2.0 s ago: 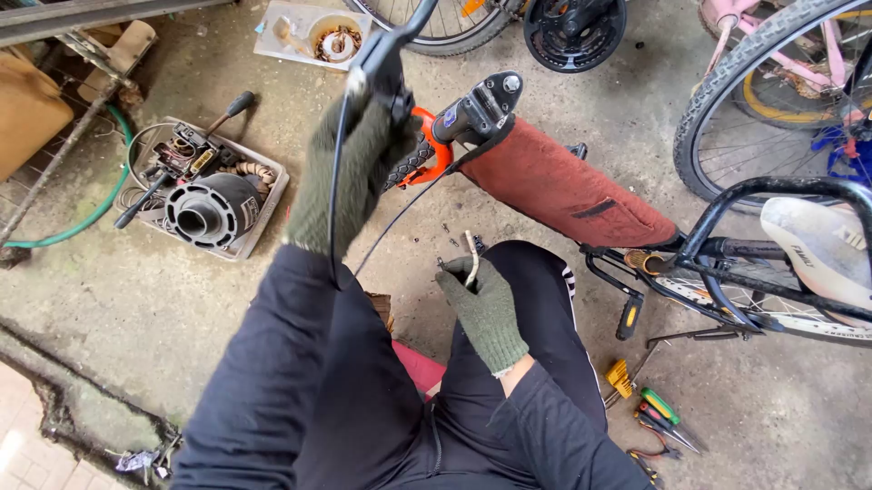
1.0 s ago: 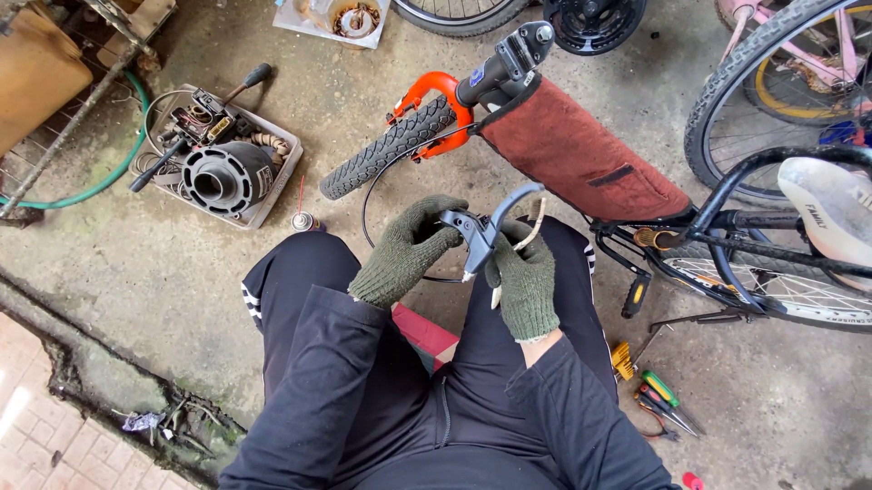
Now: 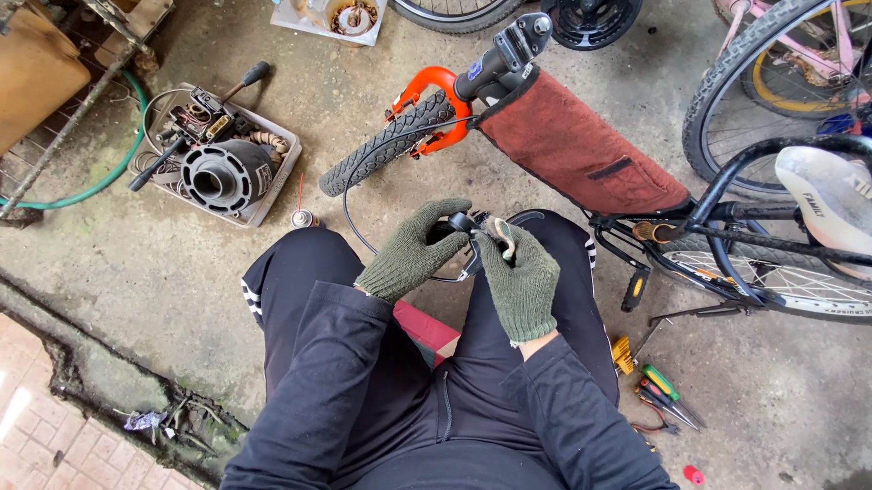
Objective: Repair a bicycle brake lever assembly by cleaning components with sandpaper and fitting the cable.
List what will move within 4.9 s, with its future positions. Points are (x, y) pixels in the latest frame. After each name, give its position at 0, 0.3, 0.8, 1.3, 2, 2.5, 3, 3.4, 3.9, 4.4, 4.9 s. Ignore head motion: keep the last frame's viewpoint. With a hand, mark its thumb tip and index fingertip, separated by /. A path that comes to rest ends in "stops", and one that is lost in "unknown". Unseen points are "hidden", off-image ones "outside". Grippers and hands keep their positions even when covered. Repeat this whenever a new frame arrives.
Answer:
black brake lever: (473, 231) (468, 232) (466, 230) (466, 229) (469, 232) (473, 232) (470, 229) (455, 238) (435, 247) (434, 246) (425, 247)
old cream toothbrush: (505, 242) (494, 241) (483, 241) (476, 241) (507, 233) (501, 227) (495, 233) (463, 282) (447, 292) (428, 297) (428, 288)
black brake cable: (346, 204) (343, 205) (340, 205) (341, 203) (343, 196) (347, 190) (352, 186) (358, 168) (355, 168) (350, 164) (343, 165)
left hand: (468, 243)/(466, 210) (469, 241)/(468, 209) (467, 239)/(470, 205) (463, 237)/(465, 202) (450, 223)/(447, 185) (461, 227)/(455, 190) (467, 225)/(461, 190) (438, 235)/(427, 191) (419, 244)/(414, 206) (412, 233)/(412, 206) (407, 225)/(404, 202)
right hand: (476, 237)/(494, 234) (469, 240)/(483, 237) (469, 233)/(489, 234) (468, 235)/(501, 218) (474, 239)/(525, 205) (467, 236)/(515, 207) (450, 247)/(498, 219) (446, 268)/(461, 251) (435, 274)/(442, 250) (424, 280)/(433, 256) (425, 287)/(440, 246)

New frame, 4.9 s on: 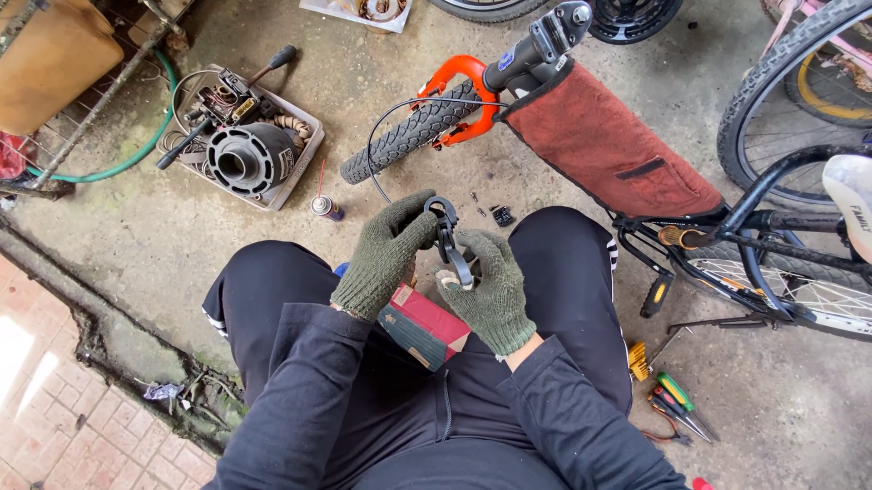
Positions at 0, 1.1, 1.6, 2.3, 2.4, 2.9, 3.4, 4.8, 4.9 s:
black brake lever: (447, 237) (449, 239) (458, 240) (434, 278) (434, 277) (455, 212) (507, 160) (577, 40) (574, 40)
old cream toothbrush: (447, 278) (512, 242) (509, 237) (500, 243) (497, 243) (559, 228) (525, 214) (627, 106) (630, 106)
black brake cable: (369, 150) (371, 147) (374, 145) (367, 147) (365, 147) (373, 126) (384, 187) (506, 152) (506, 153)
left hand: (430, 213)/(428, 190) (446, 218)/(448, 197) (454, 214)/(452, 198) (435, 269)/(438, 247) (433, 263)/(435, 241) (440, 183)/(435, 169) (456, 124)/(466, 129) (516, 100)/(514, 68) (512, 99)/(510, 68)
right hand: (444, 277)/(462, 236) (470, 248)/(468, 230) (472, 247)/(466, 229) (469, 253)/(481, 248) (467, 250)/(480, 249) (486, 234)/(520, 203) (481, 206)/(511, 176) (561, 90)/(591, 47) (559, 91)/(610, 39)

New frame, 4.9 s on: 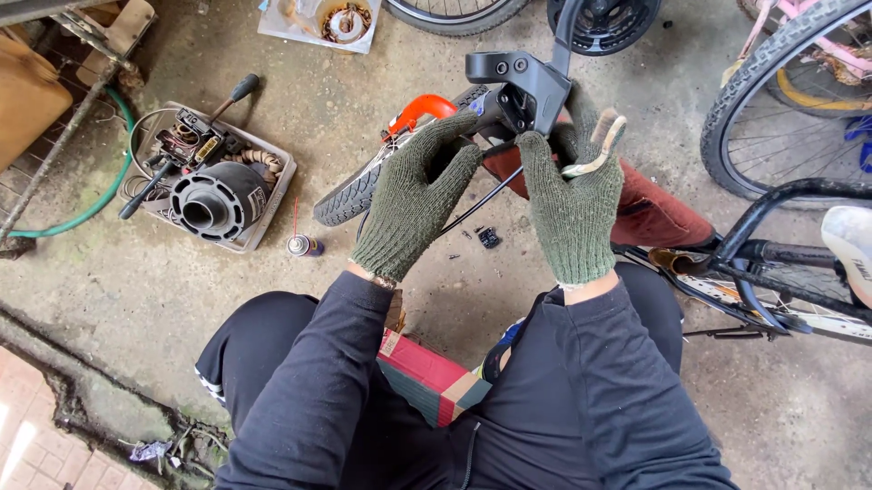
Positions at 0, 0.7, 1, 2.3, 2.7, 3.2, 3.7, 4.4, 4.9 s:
black brake lever: (540, 86) (545, 86) (545, 81) (538, 42) (531, 28) hidden hidden (561, 91) (603, 71)
old cream toothbrush: (602, 152) (606, 143) (610, 144) hidden (444, 219) hidden hidden hidden (575, 324)
black brake cable: (477, 206) (480, 196) (481, 195) (406, 205) (409, 171) (393, 165) (383, 194) (412, 265) (450, 255)
left hand: (478, 151)/(475, 117) (471, 162)/(471, 127) (471, 158)/(470, 126) (394, 147)/(391, 126) (365, 125)/(367, 92) (353, 135)/(361, 106) (353, 151)/(363, 124) (374, 174)/(384, 150) (406, 211)/(424, 162)
right hand: (528, 138)/(576, 83) (526, 147)/(568, 86) (519, 144)/(600, 87) (449, 222)/(451, 221) (446, 225)/(446, 217) (437, 216)/(439, 200) (444, 163)/(416, 127) (462, 299)/(462, 285) (566, 382)/(534, 370)

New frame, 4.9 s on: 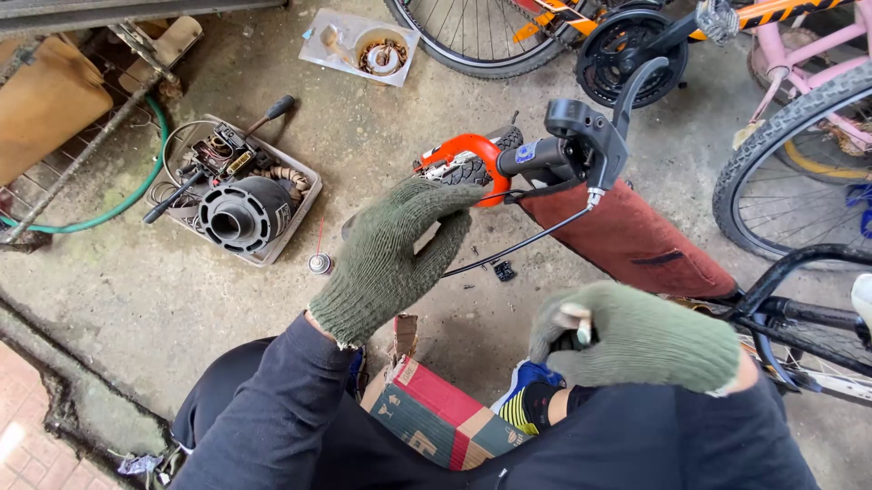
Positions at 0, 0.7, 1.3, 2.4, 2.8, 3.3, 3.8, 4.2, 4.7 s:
black brake lever: (601, 143) (585, 162) stops
old cream toothbrush: (579, 324) (506, 302) (494, 313) (482, 250) (481, 245) (476, 246) (482, 236) (480, 234) (468, 236)
black brake cable: (490, 259) (530, 247) stops
small dark metal sleeve: hidden hidden hidden (461, 243) (462, 238) (453, 222) (465, 231) (465, 227) (449, 219)
left hand: (460, 227)/(480, 193) (475, 262)/(490, 245) (470, 263)/(481, 245) (449, 245)/(451, 202) (449, 244)/(446, 203) (438, 225)/(435, 187) (459, 233)/(446, 195) (463, 232)/(450, 197) (444, 216)/(432, 185)
right hand: (571, 369)/(546, 359) (491, 276)/(486, 225) (484, 275)/(471, 231) (477, 301)/(484, 238) (482, 289)/(480, 225) (481, 293)/(470, 227) (484, 259)/(483, 219) (464, 279)/(460, 233) (465, 271)/(465, 232)

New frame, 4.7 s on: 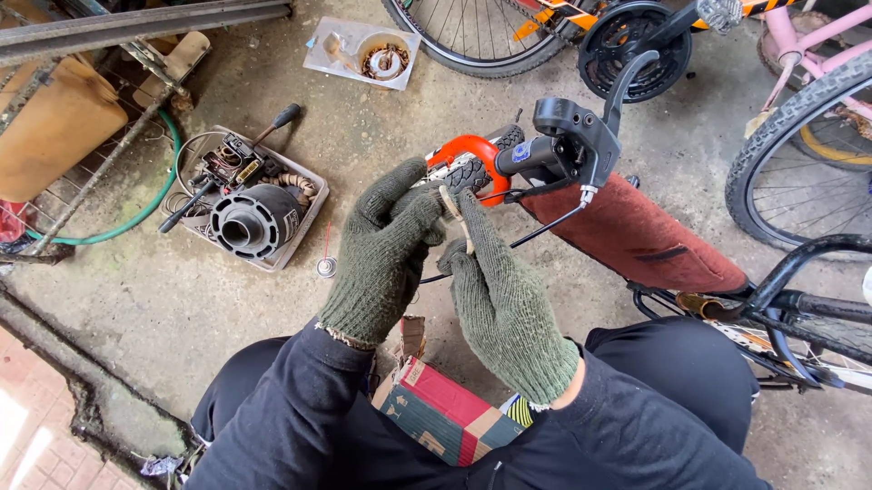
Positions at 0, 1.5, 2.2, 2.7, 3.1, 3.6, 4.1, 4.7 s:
old cream toothbrush: (462, 223) (460, 216) (458, 219) (461, 213) (450, 219) (463, 215) (498, 218) (484, 234)
small dark metal sleeve: (441, 204) (444, 202) hidden hidden (433, 195) (448, 203) (451, 217) (455, 234)
left hand: (436, 201)/(423, 168) (439, 208)/(424, 173) (435, 204)/(420, 170) (447, 211)/(429, 178) (422, 194)/(408, 162) (438, 205)/(426, 170) (446, 203)/(433, 156) (455, 237)/(465, 214)
right hand: (459, 261)/(459, 219) (457, 265)/(459, 201) (458, 252)/(469, 184) (452, 256)/(466, 194) (442, 270)/(448, 205) (463, 259)/(457, 199) (472, 241)/(478, 186) (461, 243)/(463, 220)

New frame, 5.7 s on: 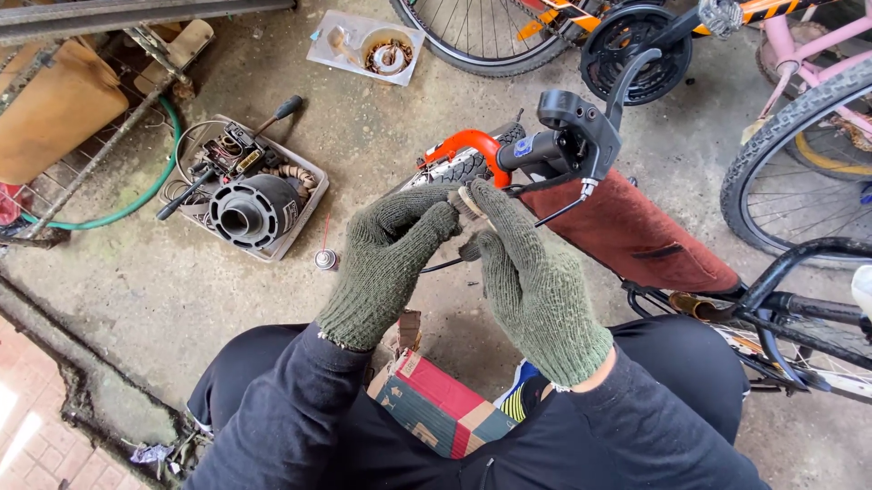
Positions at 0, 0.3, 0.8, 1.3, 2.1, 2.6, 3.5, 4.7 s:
old cream toothbrush: (473, 206) (471, 202) (469, 208) (458, 209) (453, 210) (461, 212) (452, 216) (470, 201)
left hand: (457, 208)/(458, 198) (463, 214)/(458, 199) (456, 212)/(453, 196) (443, 215)/(441, 206) (426, 200)/(442, 188) (446, 204)/(453, 205) (436, 199)/(454, 182) (431, 198)/(469, 217)
right hand: (466, 242)/(470, 191) (484, 233)/(475, 192) (483, 234)/(471, 196) (478, 255)/(458, 197) (461, 270)/(458, 211) (458, 260)/(455, 194) (448, 280)/(444, 250) (464, 260)/(473, 206)

